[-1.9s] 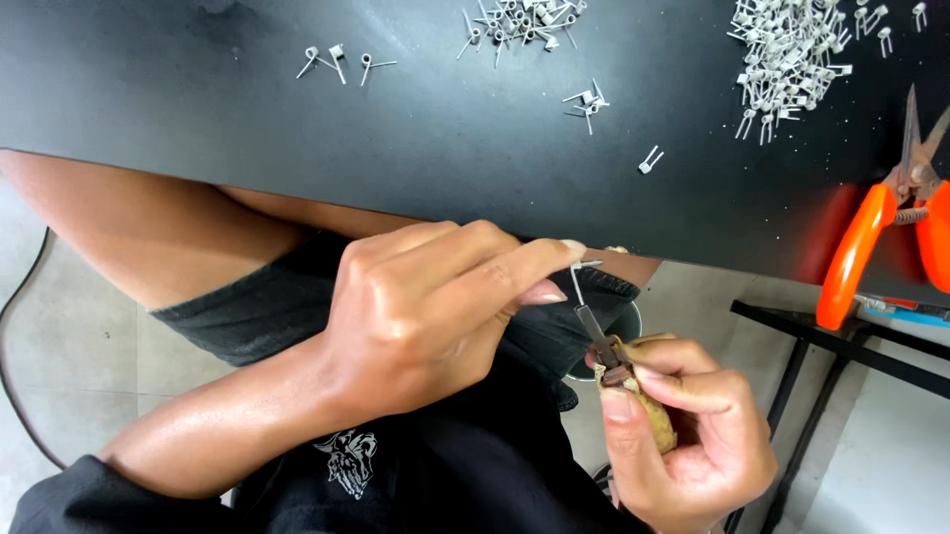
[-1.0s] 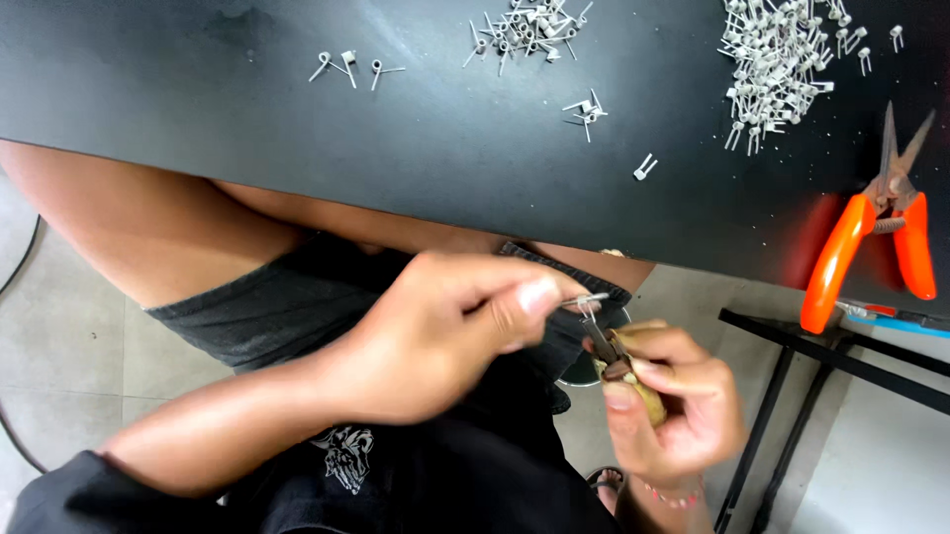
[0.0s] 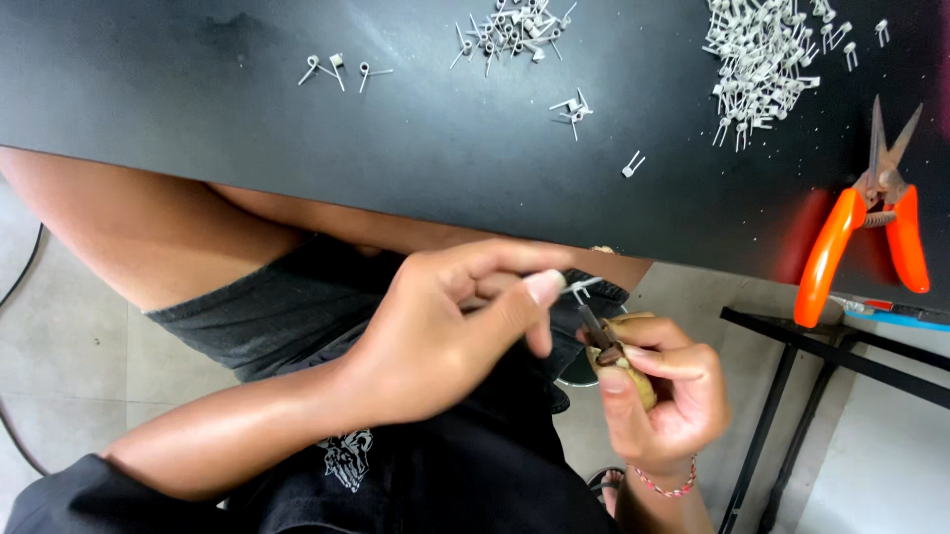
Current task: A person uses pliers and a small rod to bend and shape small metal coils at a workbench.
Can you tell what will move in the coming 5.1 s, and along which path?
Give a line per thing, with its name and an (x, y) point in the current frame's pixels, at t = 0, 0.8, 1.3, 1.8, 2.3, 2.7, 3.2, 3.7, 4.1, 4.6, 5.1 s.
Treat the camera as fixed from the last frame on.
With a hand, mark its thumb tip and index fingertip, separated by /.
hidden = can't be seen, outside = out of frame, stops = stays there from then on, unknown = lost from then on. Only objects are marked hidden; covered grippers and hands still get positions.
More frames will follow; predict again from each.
pliers with tape-wrapped yellowish handles: (613, 359) (610, 356) (610, 361) (610, 366) (605, 371) (607, 382) (606, 393) (612, 407) (547, 403) (566, 400) (588, 415)
thin metal rod with red and black handle: (564, 291) (554, 291) (525, 283) (566, 289) (571, 288) (504, 301) (566, 312) (556, 391) (533, 368) (535, 389) (534, 395)
small metal coil: (577, 288) (575, 282) (576, 281) (582, 287) (574, 289) (577, 291) (565, 308) (564, 406) (540, 396) (536, 379) (530, 390)
left hand: (552, 284)/(577, 266) (550, 274)/(582, 278) (554, 302)/(575, 259) (562, 302)/(574, 280) (560, 291)/(564, 252) (563, 295)/(558, 286) (550, 325)/(547, 304) (543, 385)/(545, 384) (527, 377)/(522, 379) (513, 357)/(519, 368) (517, 376)/(529, 380)
right hand: (607, 377)/(639, 364) (605, 368)/(632, 362) (602, 375)/(634, 371) (604, 379)/(638, 376) (602, 385)/(633, 378) (604, 396)/(637, 388) (620, 411)/(639, 398) (627, 428)/(637, 403) (570, 425)/(537, 359) (585, 428)/(568, 369) (607, 439)/(582, 370)

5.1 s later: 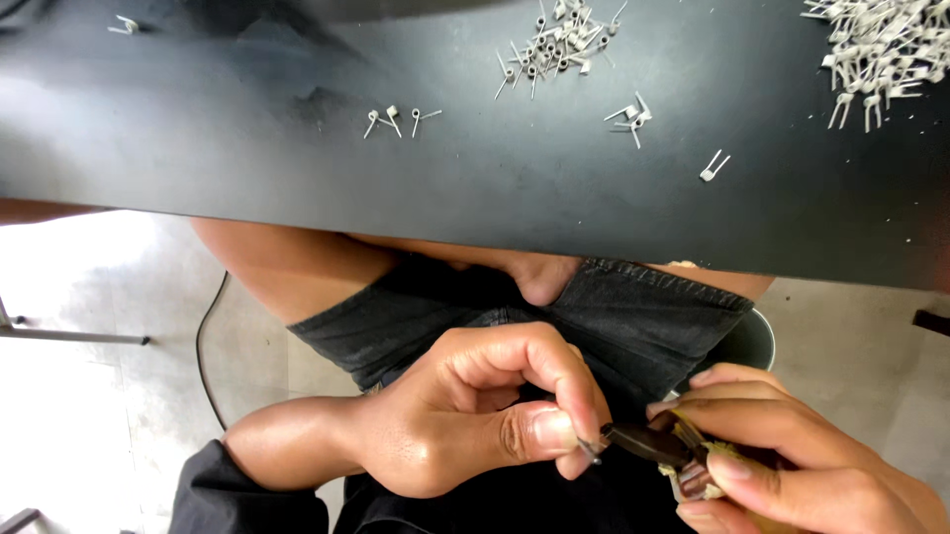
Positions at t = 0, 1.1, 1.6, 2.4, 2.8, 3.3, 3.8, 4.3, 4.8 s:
pliers with tape-wrapped yellowish handles: (686, 457) (653, 433) (655, 424) (648, 418) (651, 414) (744, 421) (727, 510) outside outside
thin metal rod with red and black handle: (586, 449) (503, 353) (504, 347) (492, 350) (509, 351) (500, 408) (569, 493) (534, 488) (545, 446)
small metal coil: (582, 444) (607, 366) (614, 349) (620, 339) (630, 344) (635, 460) outside outside (625, 519)
left hand: (567, 428)/(583, 432) (562, 366)/(558, 377) (562, 343)/(565, 366) (557, 340)/(549, 352) (576, 350)/(571, 360) (551, 449)/(600, 395) outside/(605, 529) outside outside
right hand: (711, 488)/(677, 405) (668, 460)/(696, 446) (663, 461)/(707, 431) (652, 453)/(699, 433) (657, 446)/(706, 429) (782, 471)/(823, 437) outside (667, 521)/outside outside

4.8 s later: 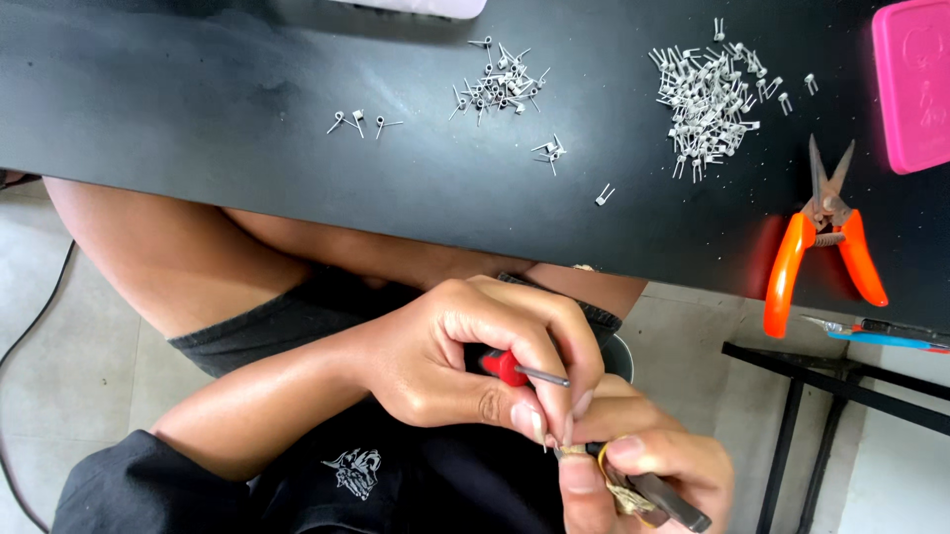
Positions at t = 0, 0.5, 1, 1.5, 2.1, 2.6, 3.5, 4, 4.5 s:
pliers with tape-wrapped yellowish handles: (641, 494) (648, 452) (623, 448) (614, 378) (551, 364) (533, 358) (539, 368) stops
thin metal rod with red and black handle: (508, 366) (506, 351) (499, 356) (488, 340) (492, 210) (454, 328) (460, 318) (463, 313) (473, 301)
small metal coil: (555, 445) (556, 409) (561, 391) (566, 371) (538, 268) (521, 206) (524, 198) (647, 130) (647, 130)
left hand: (544, 426)/(560, 433) (543, 411)/(577, 398) (540, 392)/(555, 395) (552, 366)/(561, 365) (503, 185)/(518, 169) (479, 340)/(492, 334) (468, 391)/(468, 383) (476, 310)/(469, 305) (477, 310)/(488, 295)
right hand: (585, 459)/(622, 455) (581, 432)/(624, 416) (528, 432)/(600, 410) (579, 364)/(612, 338) (522, 323)/(531, 302) (552, 244)/(541, 231) (520, 222)/(521, 201) (629, 175)/(628, 163) (552, 137)/(552, 137)

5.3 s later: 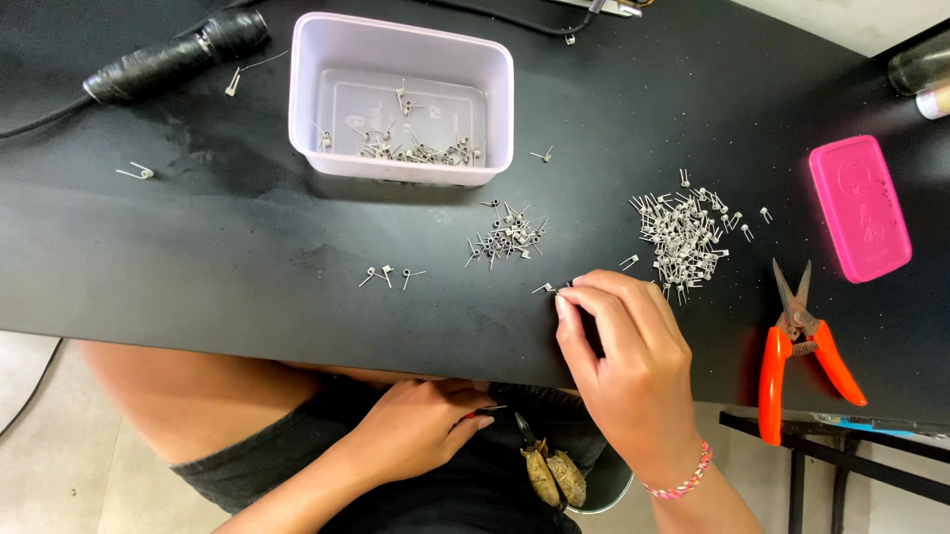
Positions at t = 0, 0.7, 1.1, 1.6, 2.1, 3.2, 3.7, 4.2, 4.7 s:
pliers with tape-wrapped yellowish handles: (549, 469) (549, 469) (549, 469) (549, 469) (566, 470) (589, 465) stops
thin metal rod with red and black handle: (478, 412) (542, 445) (535, 470) (545, 421) (506, 427) (503, 416) (494, 406) (538, 406) (545, 407)
small metal coil: (567, 288) (583, 438) (596, 464) (563, 417) (570, 411) (556, 399) (539, 398) (545, 403) (554, 408)
left hand: (488, 421)/(489, 404) (522, 454)/(536, 436) (548, 481)/(555, 472) (550, 421)/(559, 423) (560, 416)/(563, 418) (539, 406)/(549, 404) (523, 405)/(522, 371) (521, 420)/(546, 400) (526, 411)/(553, 408)
right hand: (567, 299)/(568, 295) (595, 440)/(584, 430) (592, 471)/(611, 456) (558, 442)/(558, 419) (556, 477)/(564, 428) (597, 485)/(613, 477) (590, 487)/(608, 481) (589, 490)/(609, 485) (583, 484)/(609, 481)

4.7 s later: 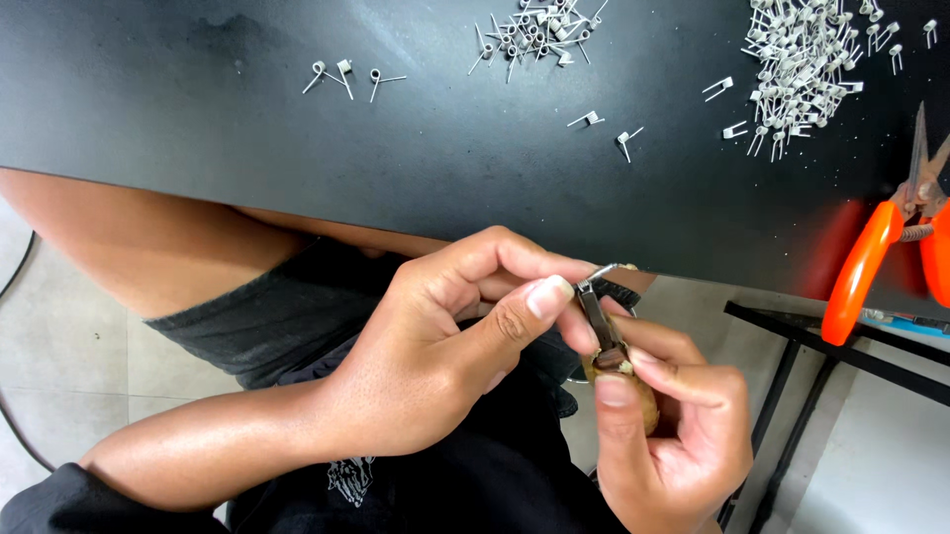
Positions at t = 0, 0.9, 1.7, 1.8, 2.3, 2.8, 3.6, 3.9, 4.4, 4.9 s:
pliers with tape-wrapped yellowish handles: (613, 360) (612, 370) (606, 416) (606, 417) (616, 415) (637, 419) (687, 455) (683, 450) (710, 475) (690, 470)
thin metal rod with red and black handle: (579, 285) (574, 294) (575, 292) (597, 290) (584, 287) (562, 326) (583, 313) (542, 321) (596, 296) (560, 308)
small metal coil: (585, 286) (586, 294) (587, 290) (588, 293) (574, 290) (583, 322) (594, 309) (607, 314) (595, 296) (612, 304)
left hand: (554, 289)/(589, 287) (557, 294)/(596, 288) (588, 311)/(575, 257) (579, 303)/(581, 266) (556, 286)/(568, 279) (534, 307)/(595, 328) (559, 311)/(598, 306) (586, 335)/(574, 255) (561, 303)/(598, 286) (604, 345)/(607, 295)
right hand: (611, 378)/(643, 376) (617, 395)/(644, 380) (613, 410)/(647, 411) (614, 413)/(651, 412) (612, 413)/(649, 412) (624, 417)/(662, 402) (631, 411)/(668, 401) (641, 402)/(678, 392) (627, 394)/(659, 391) (635, 398)/(674, 393)

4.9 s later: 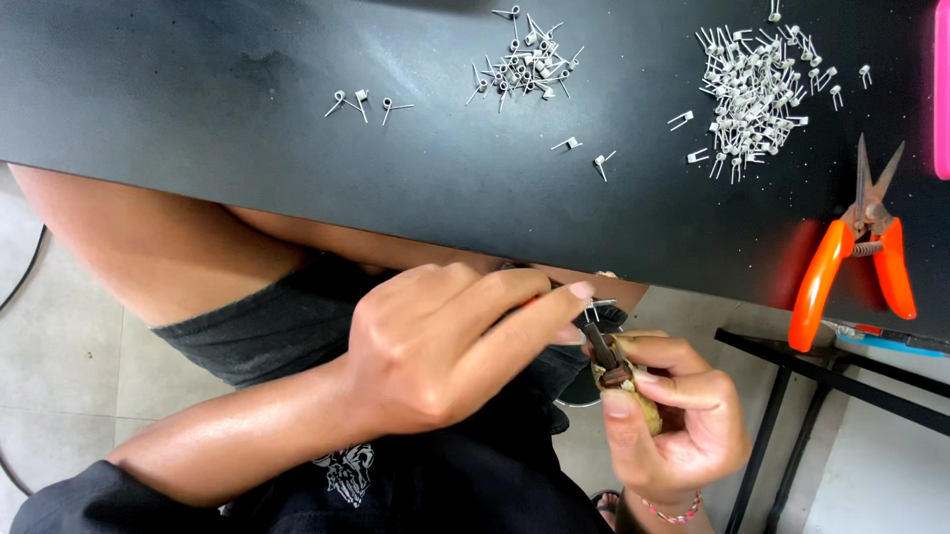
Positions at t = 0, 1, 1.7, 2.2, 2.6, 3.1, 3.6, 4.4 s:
pliers with tape-wrapped yellowish handles: (619, 377) (610, 374) (610, 384) (612, 396) (614, 398) (629, 413) (569, 424) (589, 421)
thin metal rod with red and black handle: (540, 300) (589, 293) (581, 304) (529, 300) (591, 308) (601, 397) (579, 418) (562, 413)
small metal coil: (589, 304) (579, 295) (585, 302) (585, 309) (588, 309) (589, 395) (579, 420) (562, 404)
left hand: (577, 330)/(580, 289) (561, 306)/(580, 281) (553, 306)/(583, 294) (568, 304)/(567, 299) (549, 308)/(568, 309) (575, 417)/(576, 387) (570, 414)/(564, 397) (553, 384)/(556, 394)
right hand: (614, 395)/(650, 391) (604, 391)/(640, 391) (605, 399)/(639, 400) (611, 412)/(644, 411) (623, 417)/(647, 415) (659, 427)/(661, 410) (596, 433)/(551, 384) (589, 456)/(604, 424)

